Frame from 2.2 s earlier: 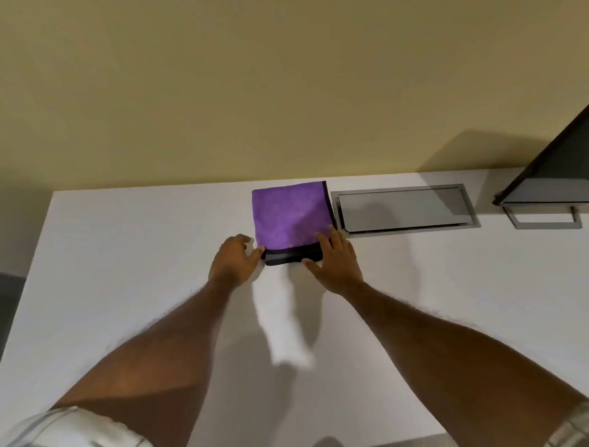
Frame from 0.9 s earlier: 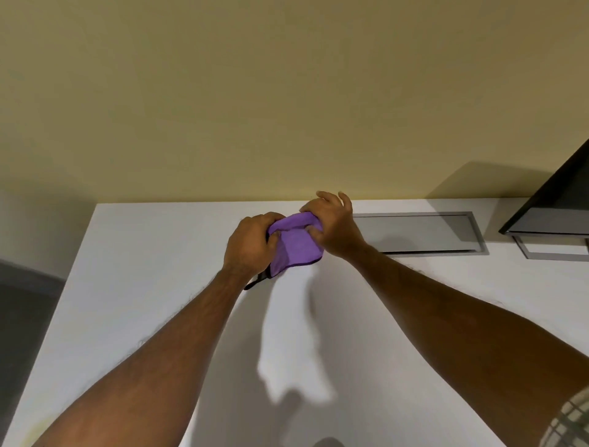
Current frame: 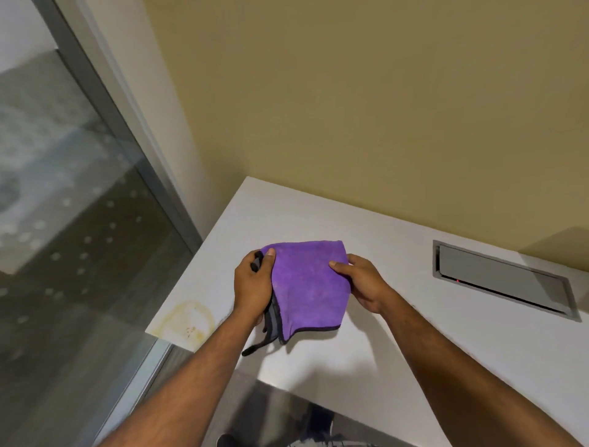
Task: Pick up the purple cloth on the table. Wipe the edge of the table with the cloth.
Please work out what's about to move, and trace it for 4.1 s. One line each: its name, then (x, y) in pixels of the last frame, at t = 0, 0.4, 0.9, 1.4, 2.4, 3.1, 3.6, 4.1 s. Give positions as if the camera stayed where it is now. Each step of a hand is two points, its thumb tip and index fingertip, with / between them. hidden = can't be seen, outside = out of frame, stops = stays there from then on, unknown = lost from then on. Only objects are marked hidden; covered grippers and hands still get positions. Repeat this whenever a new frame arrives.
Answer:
purple cloth with black trim: (306, 288) (248, 327) (214, 345) (209, 313) (219, 311) (222, 317) (209, 322) (229, 323)
left hand: (270, 249)/(275, 258) (213, 331)/(212, 327) (172, 360)/(169, 353) (193, 332)/(187, 329) (129, 360)/(123, 347) (110, 386)/(104, 359) (106, 400)/(99, 362) (110, 409)/(103, 371)
right hand: (330, 263)/(328, 261) (262, 289)/(268, 278) (223, 304)/(226, 293) (193, 283)/(208, 266) (190, 312)/(187, 303) (188, 315)/(195, 298) (176, 319)/(183, 301) (199, 317)/(204, 300)

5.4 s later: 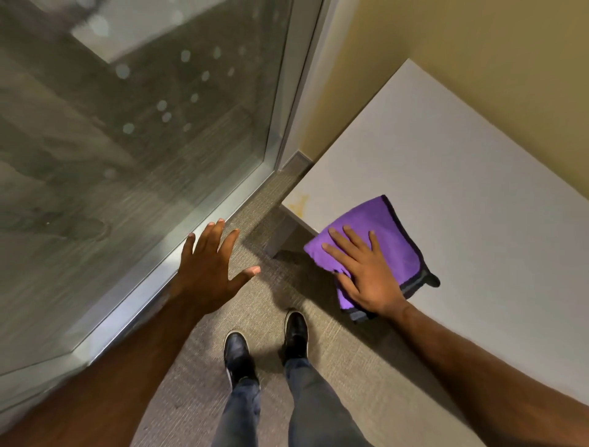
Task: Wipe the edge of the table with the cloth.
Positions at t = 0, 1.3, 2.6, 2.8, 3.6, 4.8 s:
purple cloth with black trim: (368, 255) (351, 215) (318, 211) (312, 203) (326, 213) (370, 250)
left hand: (256, 267)/(234, 230) (249, 271)/(226, 239) (248, 287)/(224, 262) (251, 290)/(228, 262) (267, 317)/(240, 287) (271, 306)/(256, 278)
right hand: (336, 268)/(326, 241) (319, 215)/(314, 195) (324, 256)/(313, 253) (307, 245)/(297, 240) (315, 253)/(306, 249) (313, 253)/(333, 221)

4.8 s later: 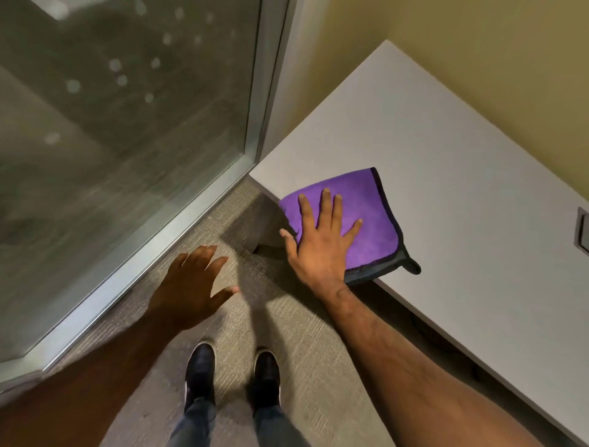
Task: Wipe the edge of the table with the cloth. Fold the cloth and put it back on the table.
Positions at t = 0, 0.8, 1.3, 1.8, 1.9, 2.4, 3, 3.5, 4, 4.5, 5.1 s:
purple cloth with black trim: (345, 224) (345, 213) (314, 165) (294, 149) (287, 156) (314, 214) (401, 286) (395, 298) (429, 220) (555, 224) outside
left hand: (236, 285)/(223, 259) (224, 275)/(211, 252) (221, 279)/(210, 258) (212, 291)/(199, 269) (212, 294)/(198, 275) (219, 279)/(200, 267) (270, 277)/(263, 271) (426, 237)/(400, 269) (462, 195)/(462, 173) outside outside
right hand: (283, 228)/(305, 194) (299, 224)/(320, 190) (268, 159)/(274, 140) (242, 152)/(259, 166) (233, 162)/(253, 175) (281, 252)/(287, 240) (371, 273)/(360, 271) (425, 269)/(402, 254) (427, 252)/(458, 201) (565, 264)/(581, 239) outside

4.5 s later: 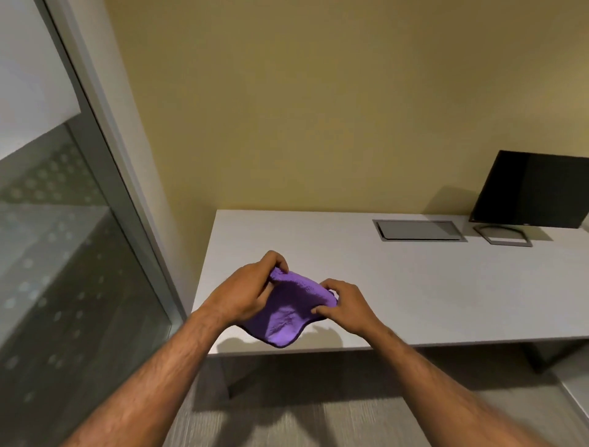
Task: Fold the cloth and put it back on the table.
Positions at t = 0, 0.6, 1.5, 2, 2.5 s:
purple cloth with black trim: (287, 307) (335, 251) (378, 217) (367, 227) (355, 225)
left hand: (276, 277)/(287, 265) (309, 219)/(307, 214) (363, 199)/(361, 207) (346, 209)/(343, 213) (340, 221)/(332, 215)
right hand: (312, 306)/(316, 290) (361, 248)/(365, 231) (398, 209)/(398, 209) (384, 220)/(383, 217) (375, 225)/(377, 220)

